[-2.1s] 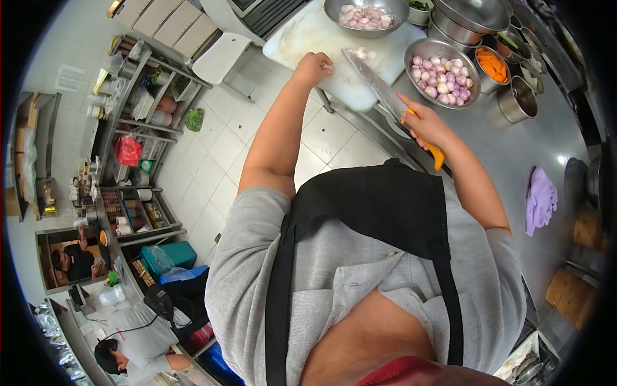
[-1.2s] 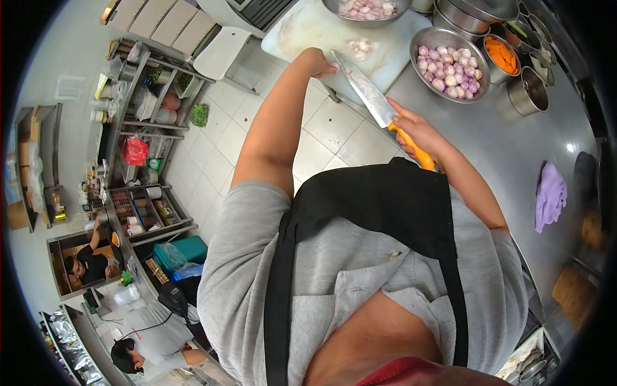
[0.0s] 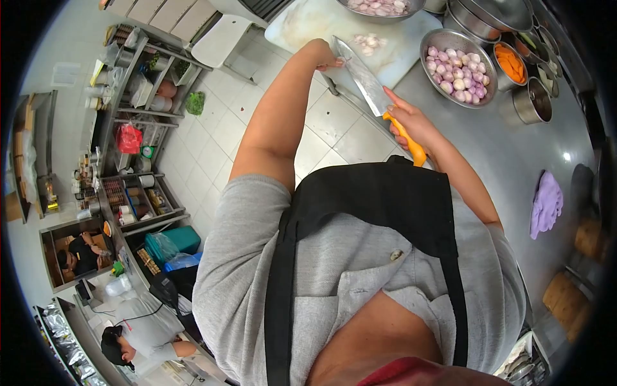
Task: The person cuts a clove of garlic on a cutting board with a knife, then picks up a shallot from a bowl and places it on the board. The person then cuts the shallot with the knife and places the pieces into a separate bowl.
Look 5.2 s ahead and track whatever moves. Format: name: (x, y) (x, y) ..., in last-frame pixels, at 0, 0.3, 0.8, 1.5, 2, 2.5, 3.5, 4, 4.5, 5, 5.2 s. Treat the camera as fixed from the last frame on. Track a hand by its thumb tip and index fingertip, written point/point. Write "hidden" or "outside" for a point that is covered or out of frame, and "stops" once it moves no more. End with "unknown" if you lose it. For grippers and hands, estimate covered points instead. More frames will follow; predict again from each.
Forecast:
chef's knife with yellow handle: (379, 102) (379, 103) (375, 101) (390, 97) (399, 87) (428, 91) (367, 98) (376, 69) (497, 98) (533, 122) (525, 118)
sliced shallot pieces: (369, 43) (369, 43) (369, 43) (369, 43) (369, 43) (369, 43) (353, 60) (352, 17) hidden hidden hidden
left hand: (342, 65)/(324, 62) (343, 64)/(326, 60) (344, 63)/(326, 57) (343, 51)/(330, 48) (369, 60)/(376, 57) (342, 38)/(340, 30) (360, 39)/(341, 26) outside outside (454, 27)/(456, 17) (478, 69)/(473, 57)
right hand: (391, 107)/(385, 91) (390, 107)/(384, 90) (385, 104)/(378, 87) (403, 111)/(393, 87) (415, 108)/(404, 86) (437, 127)/(435, 99) (377, 111)/(377, 91) (388, 86)/(382, 61) (504, 142)/(507, 107) (532, 153)/(541, 123) (527, 150)/(534, 119)

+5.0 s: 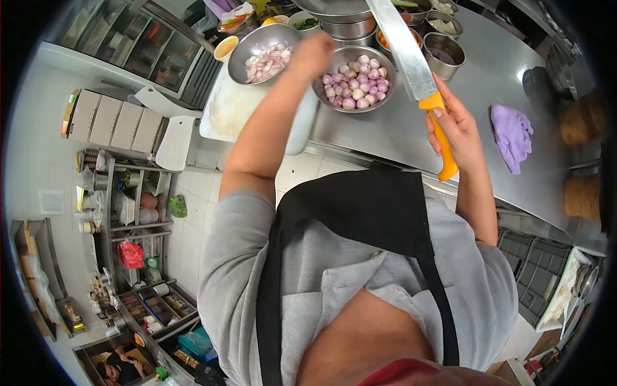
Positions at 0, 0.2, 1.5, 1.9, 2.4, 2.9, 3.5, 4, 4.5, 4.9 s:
chef's knife with yellow handle: (420, 81) (409, 84) (277, 116) (277, 116) (301, 121) (297, 143) (291, 145) stops
small pale peeled shallot: hidden hidden (274, 135) (252, 123) (255, 126) (262, 123) stops
left hand: (328, 47)/(327, 37) (368, 68)/(360, 60) (273, 132)/(277, 123) (248, 127)/(248, 115) (247, 127)/(248, 117) (265, 120)/(255, 117) stops
right hand: (434, 109)/(429, 75) (426, 111)/(420, 78) (278, 135)/(271, 126) (309, 171)/(302, 168) (326, 130)/(314, 115) (319, 149)/(306, 131) (328, 157)/(309, 138) (325, 155)/(306, 135) (324, 155)/(305, 135) (320, 149)/(303, 131)

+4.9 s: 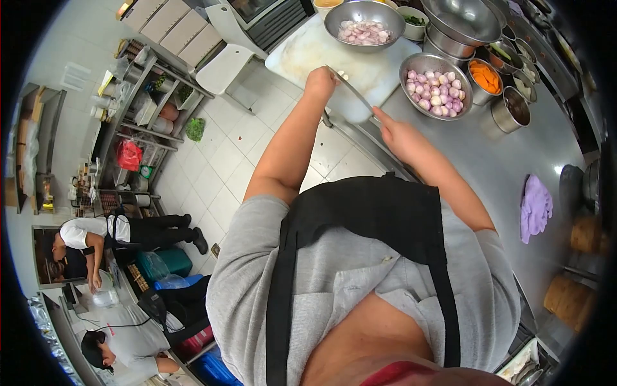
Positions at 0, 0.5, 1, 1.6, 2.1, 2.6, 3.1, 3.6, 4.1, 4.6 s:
chef's knife with yellow handle: (370, 109) (369, 110) (372, 112) (372, 112) (372, 112) (370, 112) (386, 121) (379, 123) (377, 113) (372, 109)
right hand: (386, 128)/(377, 105) (385, 129)/(375, 105) (388, 131)/(379, 108) (388, 133)/(379, 109) (388, 133)/(379, 110) (383, 127)/(374, 104) (397, 121)/(389, 106) (387, 132)/(379, 114) (389, 131)/(381, 108) (382, 122)/(374, 103)

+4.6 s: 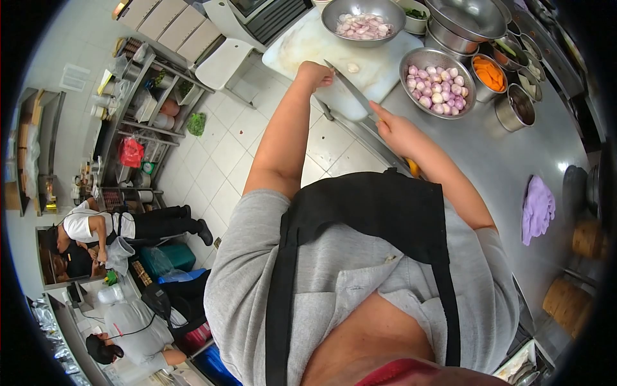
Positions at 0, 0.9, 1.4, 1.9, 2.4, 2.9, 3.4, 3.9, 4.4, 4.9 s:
chef's knife with yellow handle: (369, 109) (374, 113) (374, 112) (375, 113) (373, 113) (371, 111) (376, 119) (375, 121) (373, 119) (367, 117)
left hand: (334, 69)/(333, 70) (332, 69)/(330, 70) (332, 69)/(332, 70) (332, 69)/(330, 70) (331, 69)/(330, 70) (330, 68)/(330, 70) (323, 73)/(318, 78) (330, 77)/(310, 80) stops
right hand: (381, 121)/(373, 100) (391, 132)/(382, 108) (391, 131)/(382, 107) (390, 130)/(382, 107) (389, 130)/(380, 106) (386, 125)/(376, 103) (390, 124)/(380, 109) (394, 125)/(383, 113) (390, 123)/(380, 111) (382, 119)/(371, 107)

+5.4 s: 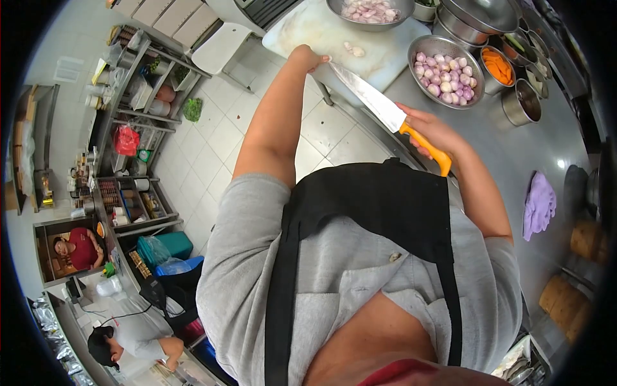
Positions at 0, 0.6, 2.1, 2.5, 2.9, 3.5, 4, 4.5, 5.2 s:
chef's knife with yellow handle: (390, 116) (378, 110) (390, 93) (389, 93) (405, 103) (353, 97) (404, 65) (527, 124) (473, 103)
small pale peeled shallot: (327, 59) (327, 58) (335, 50) (350, 53) (350, 53) (335, 62) outside hidden hidden
left hand: (332, 57)/(310, 64) (331, 59)/(316, 59) (337, 49)/(332, 49) (352, 75)/(370, 65) (324, 53)/(331, 35) (335, 44)/(321, 33) outside outside (424, 35)/(421, 28)
right hand: (408, 117)/(395, 104) (394, 111)/(384, 99) (405, 112)/(397, 87) (406, 118)/(395, 98) (420, 126)/(416, 104) (367, 109)/(364, 95) (417, 89)/(413, 62) (526, 154)/(533, 129) (481, 134)/(482, 104)

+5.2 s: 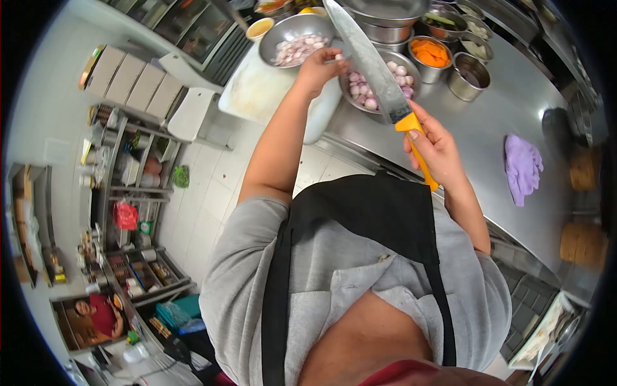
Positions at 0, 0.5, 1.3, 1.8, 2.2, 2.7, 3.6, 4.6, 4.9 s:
chef's knife with yellow handle: (394, 104) (333, 138) (321, 128) (317, 125) (317, 126) (321, 125) (316, 125) (323, 129) (323, 132)
small pinkish peeled shallot: (339, 58) (289, 106) stops
left hand: (343, 57)/(341, 51) (290, 107)/(283, 101) stops
right hand: (411, 130)/(405, 100) (350, 151)/(339, 127) (342, 145)/(328, 124) (339, 140)/(325, 119) (339, 140)/(324, 118) (336, 136)/(323, 115) (332, 136)/(318, 117) (342, 144)/(328, 122) (343, 148)/(330, 125)

